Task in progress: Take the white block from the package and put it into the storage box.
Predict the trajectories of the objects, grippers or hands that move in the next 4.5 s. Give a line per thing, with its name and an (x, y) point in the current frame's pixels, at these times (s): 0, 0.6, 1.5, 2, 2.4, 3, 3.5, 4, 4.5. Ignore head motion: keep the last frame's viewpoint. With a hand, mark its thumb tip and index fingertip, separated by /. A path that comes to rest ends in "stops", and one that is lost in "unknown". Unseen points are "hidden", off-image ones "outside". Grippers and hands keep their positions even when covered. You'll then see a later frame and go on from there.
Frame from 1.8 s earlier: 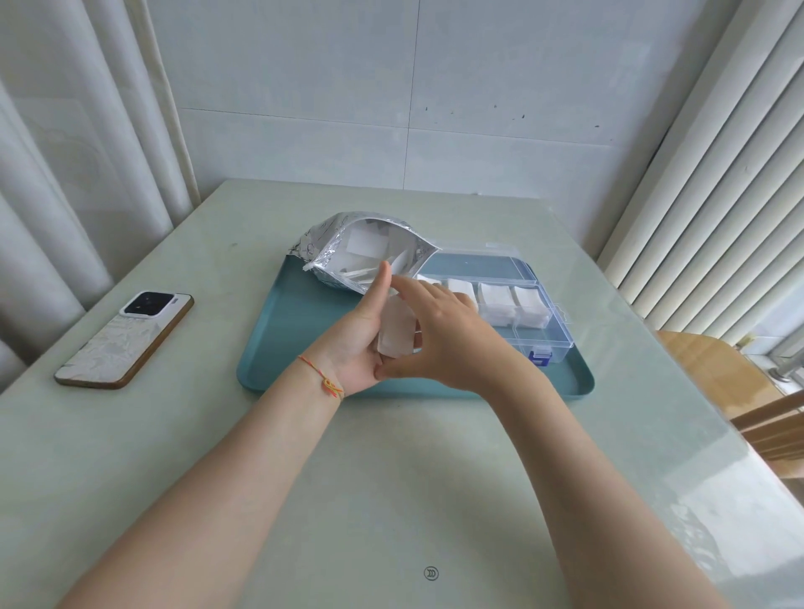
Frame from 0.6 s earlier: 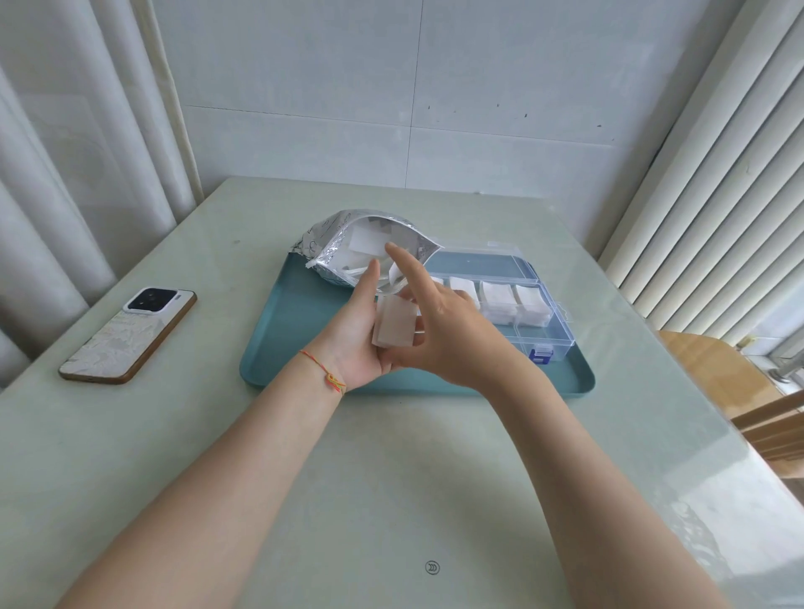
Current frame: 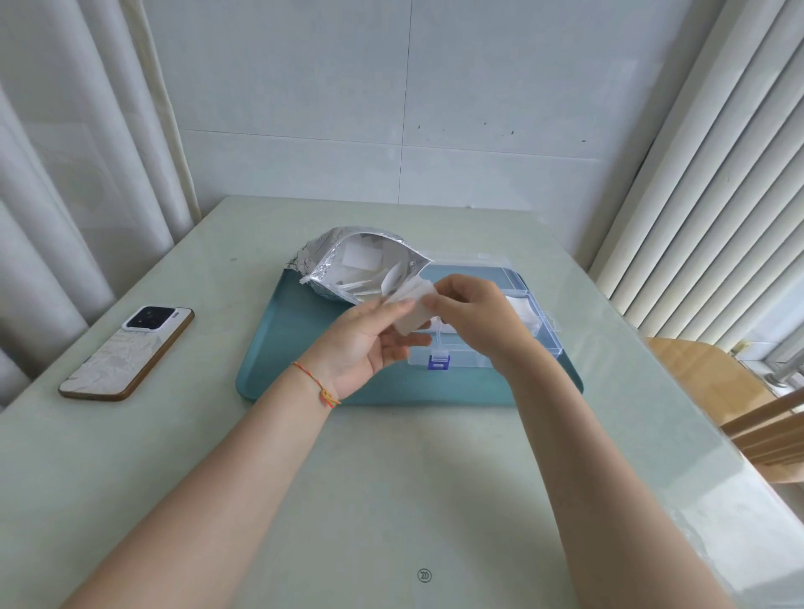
stack of white pads: (412, 305) (405, 318) (408, 298) (402, 313) (404, 310) (417, 312) (434, 313) (426, 299) (422, 332)
left hand: (407, 293)/(428, 302) (407, 321)/(412, 319) (393, 316)/(403, 306) (384, 305)/(407, 306) (397, 305)/(413, 302) (420, 284)/(440, 293) (433, 283)/(457, 290) (426, 302)/(435, 298) (407, 327)/(401, 326)
right hand: (427, 298)/(423, 304) (421, 309)/(420, 312) (431, 294)/(424, 293) (422, 307)/(421, 306) (420, 301)/(427, 296) (416, 303)/(431, 282) (412, 334)/(426, 258) (431, 294)/(444, 265) (434, 332)/(431, 327)

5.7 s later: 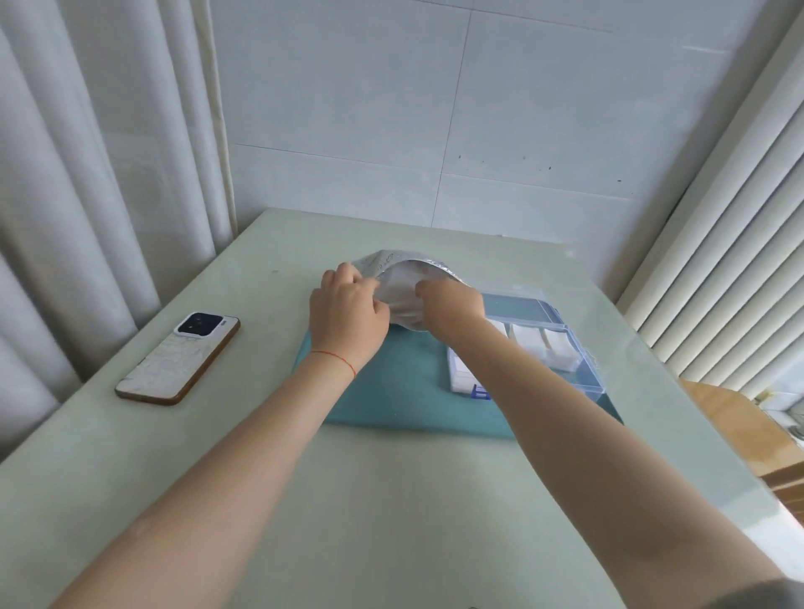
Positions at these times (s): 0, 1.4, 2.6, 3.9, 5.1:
stack of white pads: hidden (464, 322) (446, 320) (417, 343) (456, 344)
left hand: (365, 303)/(371, 289) (454, 315)/(456, 324) (426, 332)/(451, 319) (403, 348)/(422, 345) (437, 353)/(448, 341)
right hand: (440, 314)/(423, 297) (479, 330)/(477, 337) (471, 315)/(473, 316) (474, 331)/(466, 333) (482, 327)/(470, 326)

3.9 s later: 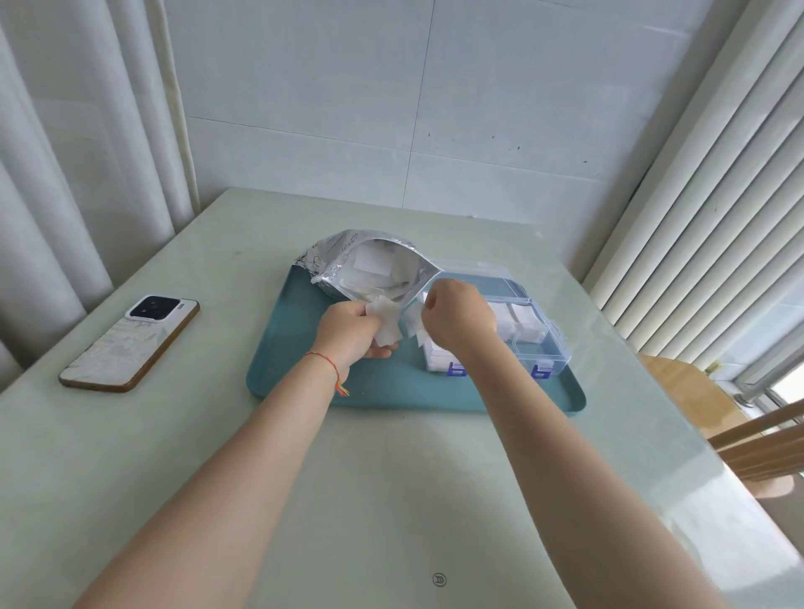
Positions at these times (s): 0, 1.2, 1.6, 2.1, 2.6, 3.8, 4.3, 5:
stack of white pads: (386, 321) (424, 321) (413, 315) (412, 314) (404, 292) (385, 303) (392, 308) (392, 312)
left hand: (371, 327)/(391, 323) (405, 331)/(416, 318) (395, 334)/(404, 315) (395, 336)/(402, 315) (383, 287)/(401, 296) (411, 322)/(421, 290) (412, 321)/(415, 301) (420, 315)/(417, 304)
right hand: (442, 309)/(435, 311) (449, 304)/(438, 304) (455, 293)/(441, 294) (433, 298)/(447, 310) (420, 306)/(422, 313) (404, 293)/(379, 283) (389, 293)/(384, 294) (396, 278)/(381, 279)

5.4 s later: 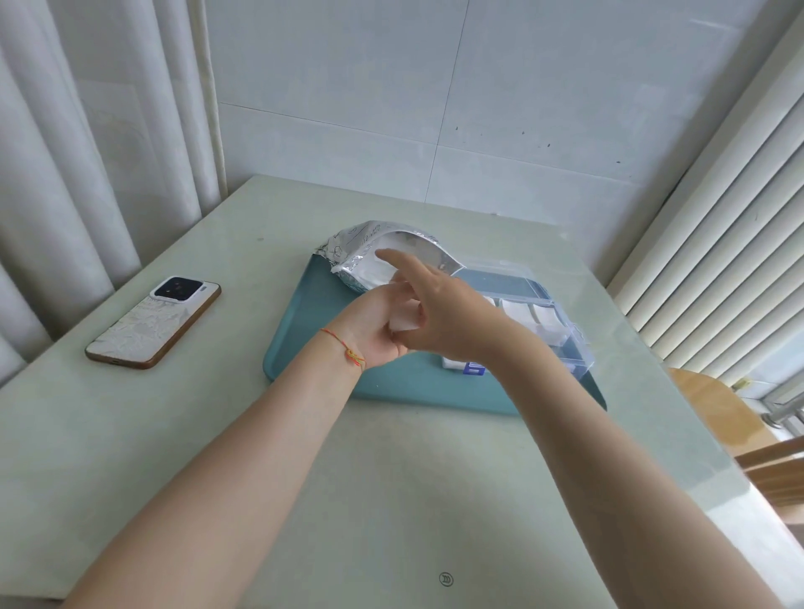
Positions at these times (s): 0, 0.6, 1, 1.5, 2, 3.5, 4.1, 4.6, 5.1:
stack of white pads: (406, 315) (452, 319) (468, 309) (477, 293) (464, 335) (455, 353) stops
left hand: (429, 291)/(431, 284) (488, 287)/(499, 290) (500, 288)/(501, 282) (503, 321)/(507, 304) (447, 322)/(444, 315) (359, 264)/(358, 235) (354, 258)/(359, 224) (365, 254)/(368, 231) (385, 278)/(400, 257)
right hand: (398, 329)/(379, 252) (473, 297)/(448, 267) (455, 323)/(457, 246) (488, 298)/(481, 301) (483, 325)/(474, 328) (422, 272)/(412, 235) (395, 245)/(394, 242) (406, 248)/(412, 252) (418, 275)/(419, 275)

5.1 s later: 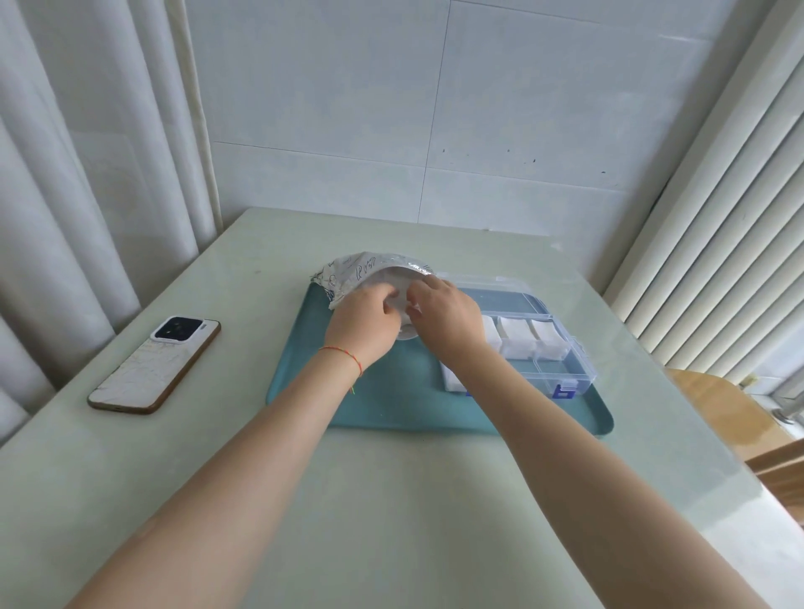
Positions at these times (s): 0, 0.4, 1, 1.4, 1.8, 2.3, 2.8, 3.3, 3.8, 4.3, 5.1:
stack of white pads: hidden hidden (409, 312) (413, 307) (377, 335) (377, 339) (385, 331) (398, 338) (379, 350) (375, 352) (391, 360)
single white pad: hidden hidden hidden hidden hidden hidden (418, 396) (418, 396) (425, 408) (413, 389) (393, 359)
left hand: (383, 305)/(397, 283) (388, 315)/(402, 293) (373, 311)/(385, 298) (401, 302)/(399, 323) (371, 334)/(372, 339) (368, 338)/(382, 334) (374, 329)/(391, 322) (378, 322)/(405, 329) (369, 352)/(387, 345) (367, 351)/(383, 350) (384, 350)/(399, 349)
right hand: (416, 299)/(416, 299) (433, 312)/(430, 305) (461, 303)/(448, 301) (432, 306)/(437, 302) (416, 316)/(411, 306) (430, 294)/(430, 305) (411, 321)/(418, 327) (413, 325)/(414, 330) (399, 385)/(419, 371) (418, 378)/(409, 354) (413, 341)/(391, 332)

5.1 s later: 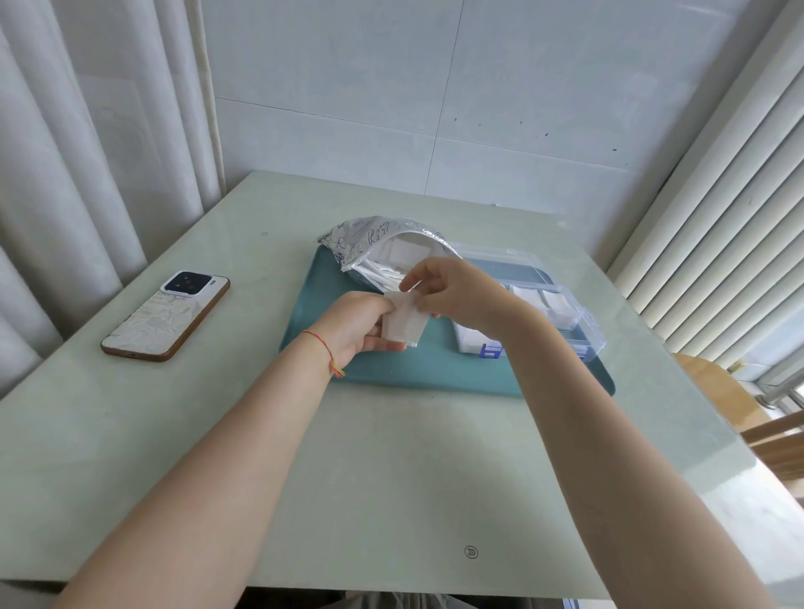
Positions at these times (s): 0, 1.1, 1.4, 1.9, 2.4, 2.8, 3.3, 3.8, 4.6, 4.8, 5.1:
stack of white pads: (402, 320) (372, 308) (367, 305) (362, 297) (373, 299) (384, 297) (390, 283) (388, 289) (375, 298) (393, 304) (441, 289)
fanned bunch of white pads: hidden hidden hidden hidden hidden (415, 277) (418, 271) (410, 263) (430, 268) (450, 267) (467, 280)
left hand: (396, 310)/(410, 310) (362, 300)/(374, 304) (358, 298)/(370, 303) (353, 288)/(348, 304) (362, 294)/(379, 295) (373, 296)/(387, 291) (381, 281)/(394, 275) (377, 287)/(391, 281) (364, 299)/(377, 292) (381, 297)/(393, 292) (430, 288)/(452, 271)
right hand: (425, 302)/(403, 292) (400, 269)/(394, 268) (385, 291)/(381, 269) (383, 277)/(379, 268) (422, 268)/(417, 254) (433, 270)/(431, 269) (430, 269)/(427, 266) (422, 273)/(419, 245) (441, 275)/(440, 278) (458, 274)/(459, 277) (471, 287)/(468, 290)

